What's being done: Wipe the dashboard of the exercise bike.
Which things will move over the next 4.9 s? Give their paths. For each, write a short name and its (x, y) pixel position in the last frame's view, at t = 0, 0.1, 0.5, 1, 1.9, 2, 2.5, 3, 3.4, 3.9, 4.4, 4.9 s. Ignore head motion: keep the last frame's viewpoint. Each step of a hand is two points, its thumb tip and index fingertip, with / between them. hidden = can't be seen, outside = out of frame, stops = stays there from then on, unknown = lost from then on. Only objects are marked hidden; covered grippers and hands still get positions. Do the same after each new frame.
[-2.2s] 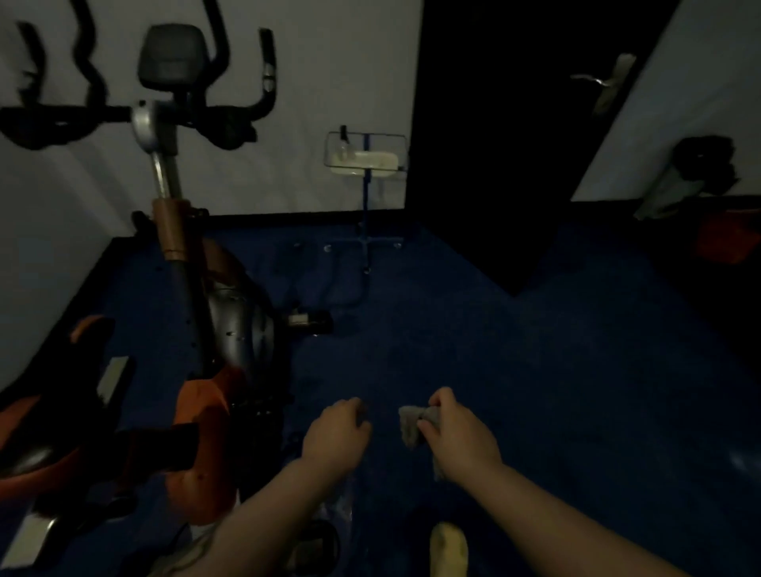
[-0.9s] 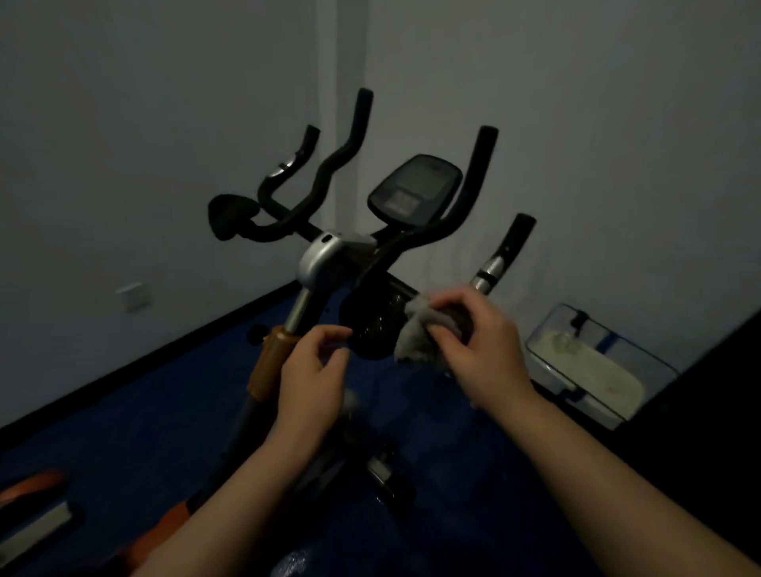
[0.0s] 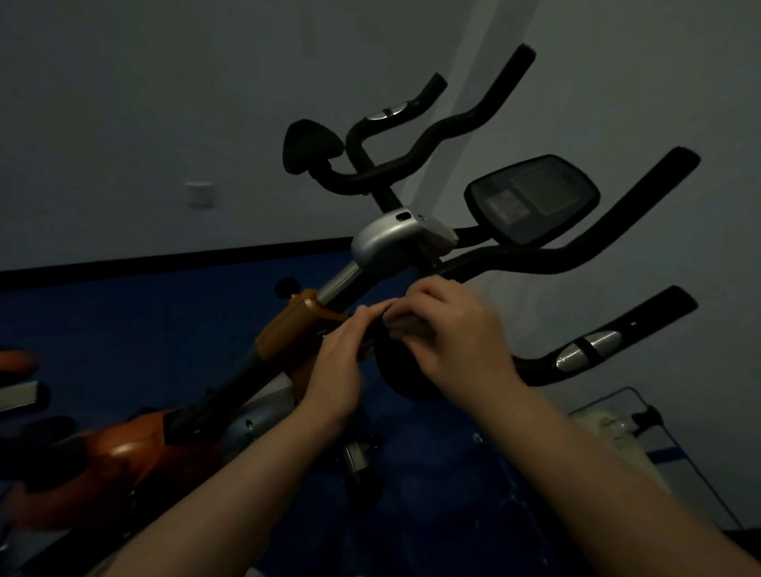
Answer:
grey cleaning cloth: (410, 326) (407, 357) (413, 347) (429, 341) (456, 331) (460, 311) (455, 374) (430, 331) (534, 333) (476, 320) (527, 368) (580, 332)
left hand: (364, 308)/(403, 301) (368, 309)/(407, 301) (373, 298)/(411, 300) (406, 273)/(421, 301) (417, 277)/(422, 305) (419, 283)/(431, 304) (410, 300)/(435, 294) (385, 296)/(408, 301) (441, 284)/(457, 278) (440, 292)/(447, 288) (495, 295)/(513, 287) (515, 315)/(508, 325)
right hand: (402, 337)/(397, 319) (395, 370)/(386, 350) (397, 360)/(384, 344) (425, 290)/(418, 284) (468, 314)/(455, 334) (472, 310)/(459, 319) (443, 370)/(469, 359) (426, 354)/(430, 322) (515, 336)/(520, 306) (465, 318)/(476, 305) (534, 371)/(523, 346) (604, 315)/(594, 322)

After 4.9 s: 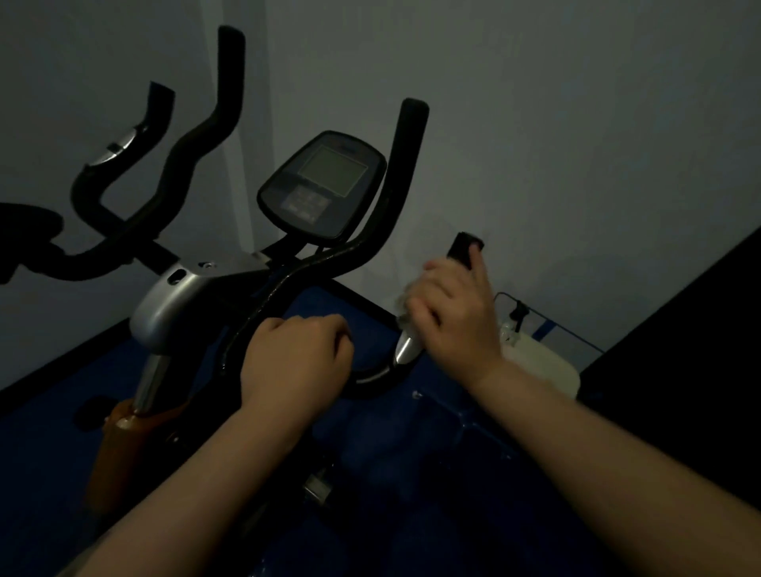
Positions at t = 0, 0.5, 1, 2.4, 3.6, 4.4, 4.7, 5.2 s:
grey cleaning cloth: (408, 312) (431, 258) (465, 253) (327, 407) (230, 343) (283, 323) (297, 307) (318, 307)
left hand: (341, 330)/(344, 339) (341, 326)/(341, 338) (338, 322)/(337, 338) (217, 353)/(231, 337) (193, 365)/(203, 379) (179, 387)/(209, 412) (189, 381)/(211, 400) (256, 270)/(265, 280)
right hand: (417, 288)/(416, 295) (437, 235)/(446, 241) (456, 273)/(486, 248) (279, 361)/(292, 344) (199, 355)/(217, 337) (206, 318)/(224, 304) (237, 284)/(253, 277) (281, 233)/(295, 239)

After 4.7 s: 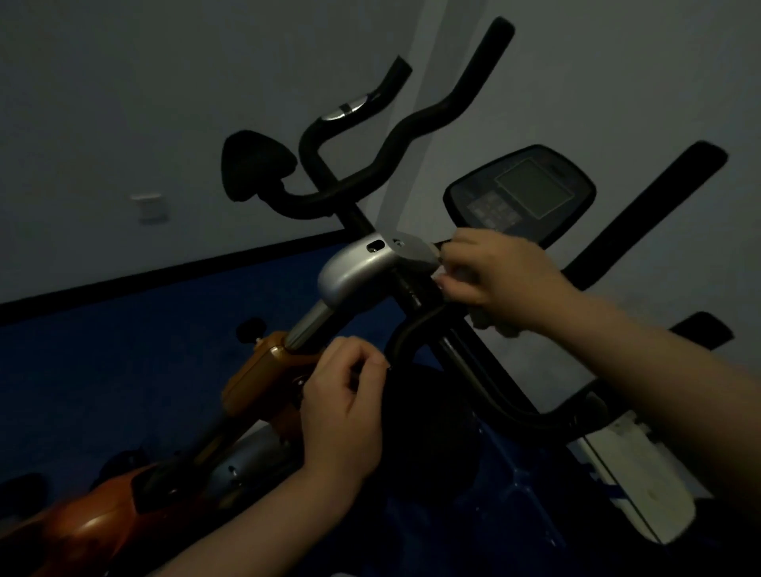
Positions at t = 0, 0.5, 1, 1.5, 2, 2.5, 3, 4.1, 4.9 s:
grey cleaning cloth: (485, 319) (498, 325) (541, 291) (635, 201) (576, 244) (550, 273) (675, 215) (586, 232) (443, 295)
left hand: (380, 352)/(386, 376) (460, 267)/(464, 280) (459, 282)/(466, 281) (506, 266)/(495, 280) (499, 260)/(490, 279) (474, 258)/(482, 273) (487, 258)/(478, 280) (485, 257)/(471, 279) (410, 313)/(419, 310)
right hand: (437, 274)/(451, 272) (492, 239)/(501, 249) (550, 252)/(561, 255) (604, 198)/(629, 194) (552, 232)/(573, 233) (531, 253)/(546, 256) (685, 173)/(718, 168) (567, 231)/(572, 224) (426, 295)/(423, 272)

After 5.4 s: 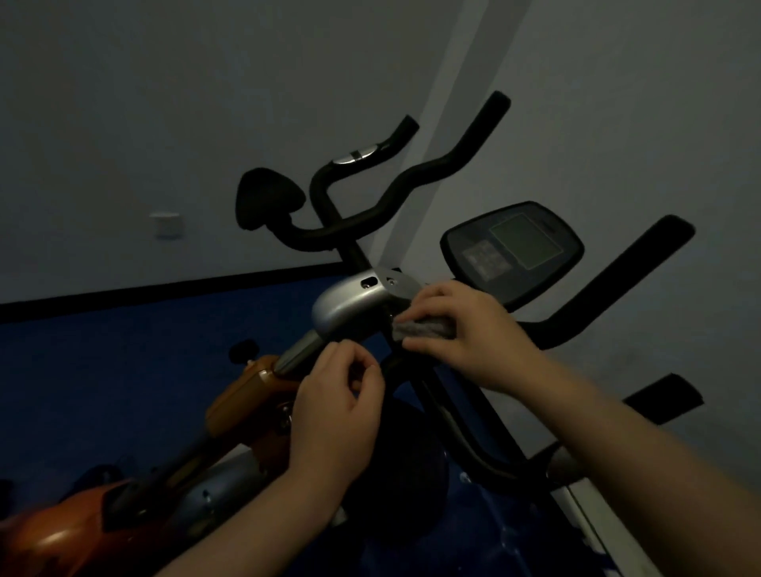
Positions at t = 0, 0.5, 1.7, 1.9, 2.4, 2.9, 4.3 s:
grey cleaning cloth: (422, 328) (390, 300) (400, 271) (407, 272) (331, 276) (481, 431) (604, 454)
left hand: (374, 364)/(379, 378) (377, 364)/(379, 378) (341, 313)/(342, 270) (340, 314)/(340, 269) (299, 303)/(323, 293) (427, 372)/(440, 341) (521, 435)/(514, 435)
right hand: (399, 344)/(394, 322) (368, 315)/(372, 293) (400, 276)/(396, 271) (408, 272)/(401, 269) (321, 293)/(307, 275) (449, 432)/(457, 419) (605, 445)/(601, 424)

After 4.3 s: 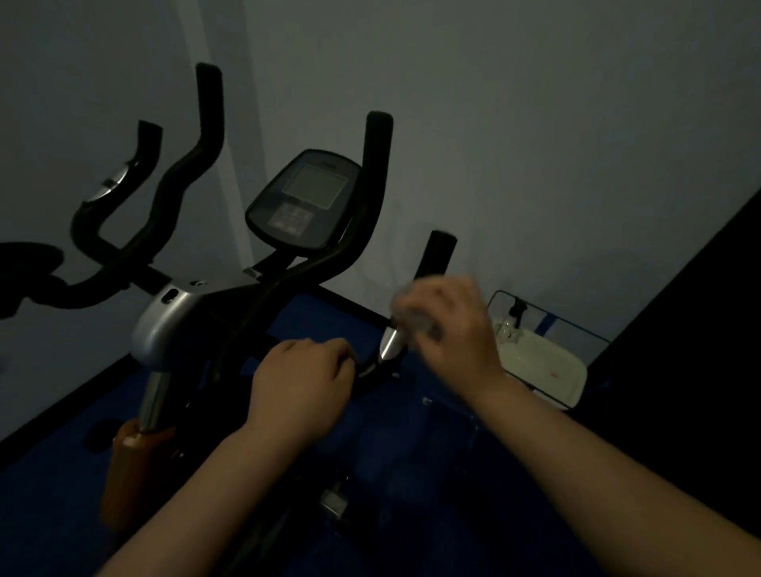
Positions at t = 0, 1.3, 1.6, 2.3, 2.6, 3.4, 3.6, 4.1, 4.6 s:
grey cleaning cloth: (414, 319) (398, 303) (340, 374) (294, 354) (283, 270) (226, 343) (213, 310) (224, 280) (211, 337)
left hand: (351, 343)/(355, 347) (340, 341)/(346, 344) (205, 362)/(208, 343) (197, 371)/(213, 357) (198, 369)/(214, 356) (206, 367)/(200, 364) (204, 368)/(199, 364) (196, 375)/(201, 372) (202, 375)/(206, 370)
right hand: (413, 311)/(401, 298) (402, 280)/(394, 281) (331, 388)/(331, 348) (276, 357)/(293, 346) (272, 265)/(280, 244) (213, 357)/(199, 341) (196, 328)/(193, 308) (204, 260)/(210, 244) (205, 336)/(182, 326)

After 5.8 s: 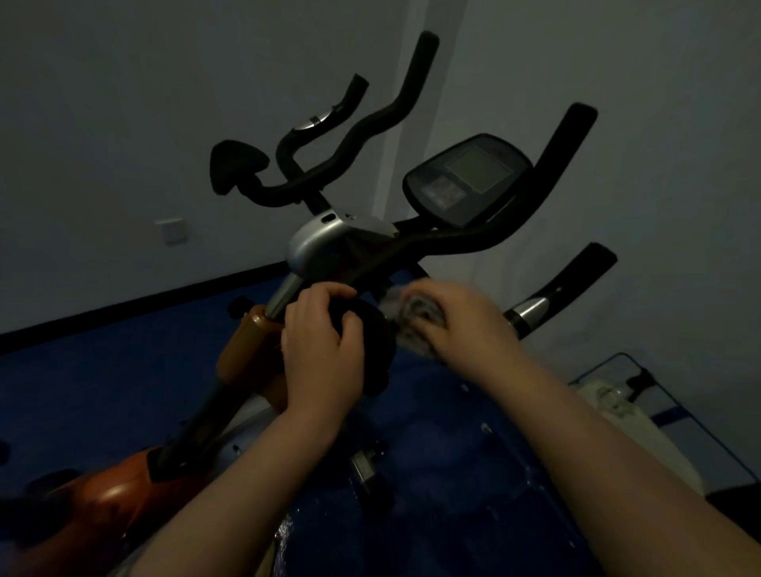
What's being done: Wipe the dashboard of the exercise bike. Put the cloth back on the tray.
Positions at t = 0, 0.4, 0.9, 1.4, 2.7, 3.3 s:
grey cleaning cloth: (413, 318) (399, 295) (490, 373) outside (680, 454) (740, 503)
left hand: (349, 311)/(354, 293) (353, 321)/(355, 296) (440, 390)/(463, 366) (634, 559)/(663, 570) (609, 418)/(610, 425) (643, 466)/(633, 465)
right hand: (407, 320)/(395, 292) (397, 292)/(399, 277) (514, 394)/(516, 351) outside (659, 465)/(659, 462) (759, 575)/(756, 542)

